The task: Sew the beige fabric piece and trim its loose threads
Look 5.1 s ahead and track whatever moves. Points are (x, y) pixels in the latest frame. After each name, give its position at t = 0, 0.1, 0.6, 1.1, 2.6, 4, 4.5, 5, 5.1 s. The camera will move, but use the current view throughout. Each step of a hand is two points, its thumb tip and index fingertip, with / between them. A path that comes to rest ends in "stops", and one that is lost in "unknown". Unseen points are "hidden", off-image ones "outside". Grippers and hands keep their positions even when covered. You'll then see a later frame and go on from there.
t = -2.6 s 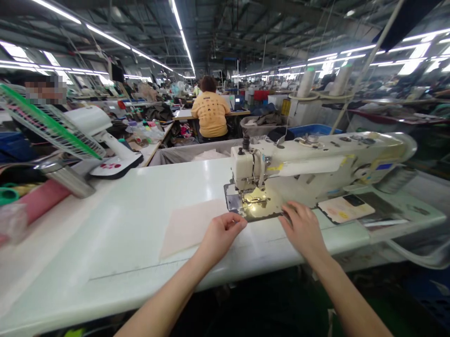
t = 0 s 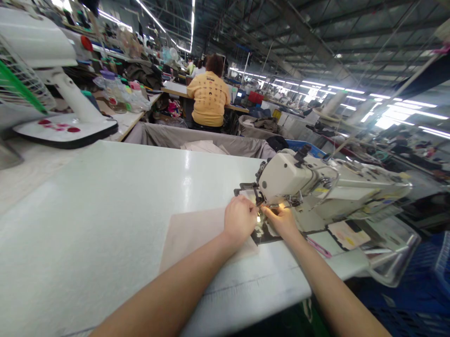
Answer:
beige fabric piece: (200, 236) (200, 236) (200, 236) (200, 236) (200, 236) (198, 242) (231, 253) (232, 239) (232, 239)
left hand: (253, 208)/(254, 215) (253, 208)/(254, 215) (253, 208)/(254, 215) (254, 208)/(254, 216) (255, 208)/(254, 215) (232, 239)/(232, 219) (256, 263)/(250, 225) (256, 254)/(253, 221) (255, 254)/(253, 220)
right hand: (263, 207)/(267, 215) (263, 207)/(267, 215) (263, 207)/(266, 214) (263, 207)/(267, 215) (261, 209)/(261, 212) (302, 224)/(306, 213) (256, 241)/(248, 234) (258, 234)/(251, 227) (258, 234)/(250, 226)

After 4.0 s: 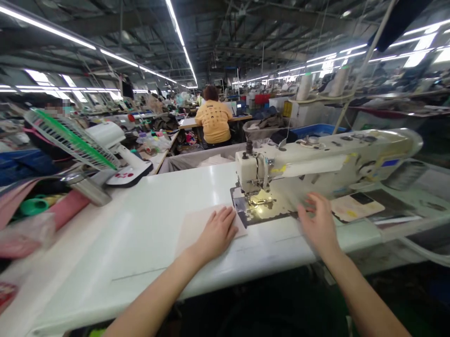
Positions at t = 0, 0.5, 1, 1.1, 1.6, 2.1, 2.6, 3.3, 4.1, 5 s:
beige fabric piece: (204, 229) (224, 236) (226, 228) stops
left hand: (236, 228)/(236, 212) (257, 244)/(251, 215) (258, 237)/(253, 211) (257, 237)/(254, 210) (256, 236)/(253, 211) stops
right hand: (298, 206)/(303, 195) (256, 226)/(249, 222) (257, 221)/(251, 216) (257, 221)/(251, 216) (257, 221)/(251, 215) (257, 221)/(252, 215) (257, 220)/(251, 216) (260, 212)/(253, 210) (273, 182)/(271, 190) (273, 183)/(271, 190)

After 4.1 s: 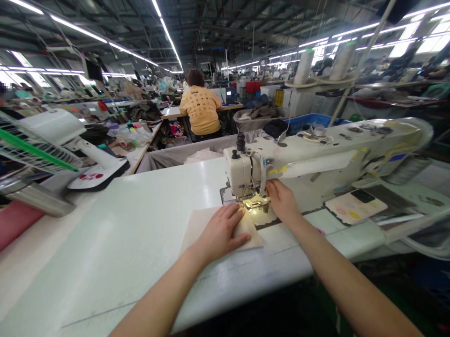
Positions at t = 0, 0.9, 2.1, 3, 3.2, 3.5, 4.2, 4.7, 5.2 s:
beige fabric piece: (217, 231) (217, 232) (218, 232) (216, 231) (216, 229) (215, 225) (213, 211) (210, 201) (209, 196)
left hand: (249, 238)/(246, 214) (250, 241)/(247, 215) (249, 239)/(246, 213) (248, 266)/(257, 247) (250, 264)/(257, 247) (249, 259)/(255, 243) (242, 238)/(248, 226) (237, 220)/(244, 214) (236, 213)/(242, 207)
right hand: (268, 183)/(265, 191) (268, 183)/(266, 191) (268, 184)/(263, 192) (272, 253)/(253, 246) (269, 253)/(252, 244) (267, 248)/(250, 241) (261, 230)/(247, 225) (254, 218)/(243, 211) (254, 218)/(244, 212)

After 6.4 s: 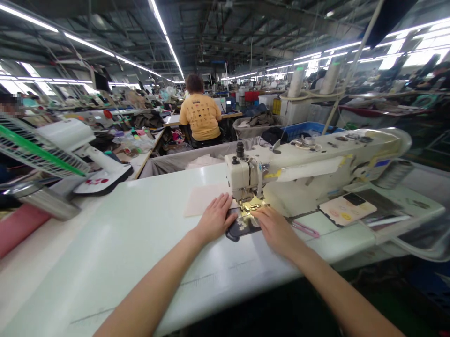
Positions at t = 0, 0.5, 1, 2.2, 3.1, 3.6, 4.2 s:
beige fabric piece: (208, 200) (200, 220) (198, 216) (218, 247) (226, 248) (220, 242) (220, 239)
left hand: (235, 215)/(232, 199) (223, 232)/(227, 227) (174, 207)/(159, 192) (233, 255)/(234, 228) (234, 256)/(234, 229) (239, 245)/(242, 223) (243, 237)/(245, 219)
right hand: (260, 220)/(250, 215) (265, 232)/(257, 224) (266, 231)/(257, 225) (224, 246)/(222, 225) (262, 241)/(258, 239) (246, 236)/(242, 225) (246, 232)/(243, 222)

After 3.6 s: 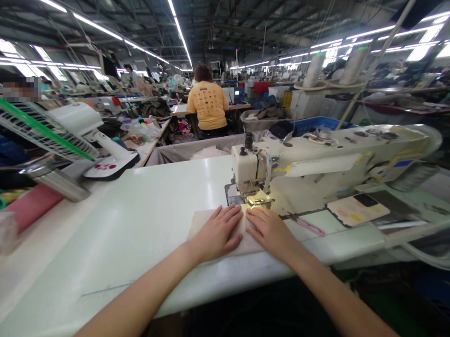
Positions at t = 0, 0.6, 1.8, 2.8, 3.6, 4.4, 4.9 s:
beige fabric piece: (222, 233) (222, 230) (222, 228) (219, 225) (217, 212) (214, 200) (214, 194)
left hand: (240, 237)/(245, 216) (245, 230)/(247, 212) (245, 228)/(247, 210) (248, 258)/(256, 241) (245, 242)/(250, 229) (238, 222)/(245, 214) (237, 212)/(243, 206)
right hand: (248, 229)/(245, 218) (248, 225)/(246, 215) (249, 223)/(245, 214) (261, 244)/(252, 235) (255, 232)/(248, 222) (251, 220)/(246, 211) (252, 220)/(247, 211)

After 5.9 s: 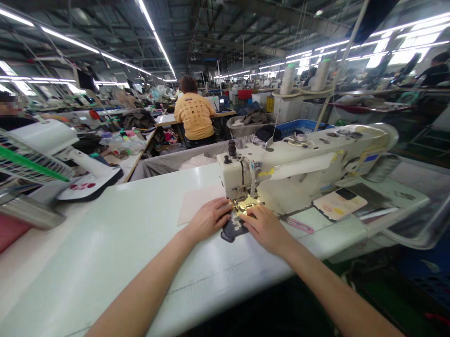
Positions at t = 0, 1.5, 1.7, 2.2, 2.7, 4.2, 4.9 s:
beige fabric piece: (204, 203) (209, 239) (218, 253) (224, 257) (221, 267) (253, 290) (234, 252)
left hand: (229, 216)/(235, 207) (231, 241)/(225, 255) (232, 241)/(223, 256) (242, 245)/(238, 248) (208, 228)/(203, 236) (254, 260)/(252, 268) (251, 261)/(249, 270)
right hand: (246, 224)/(241, 217) (244, 241)/(241, 232) (243, 240)/(242, 238) (241, 244)/(242, 241) (263, 262)/(264, 260) (257, 270)/(260, 268) (258, 259)/(259, 269)

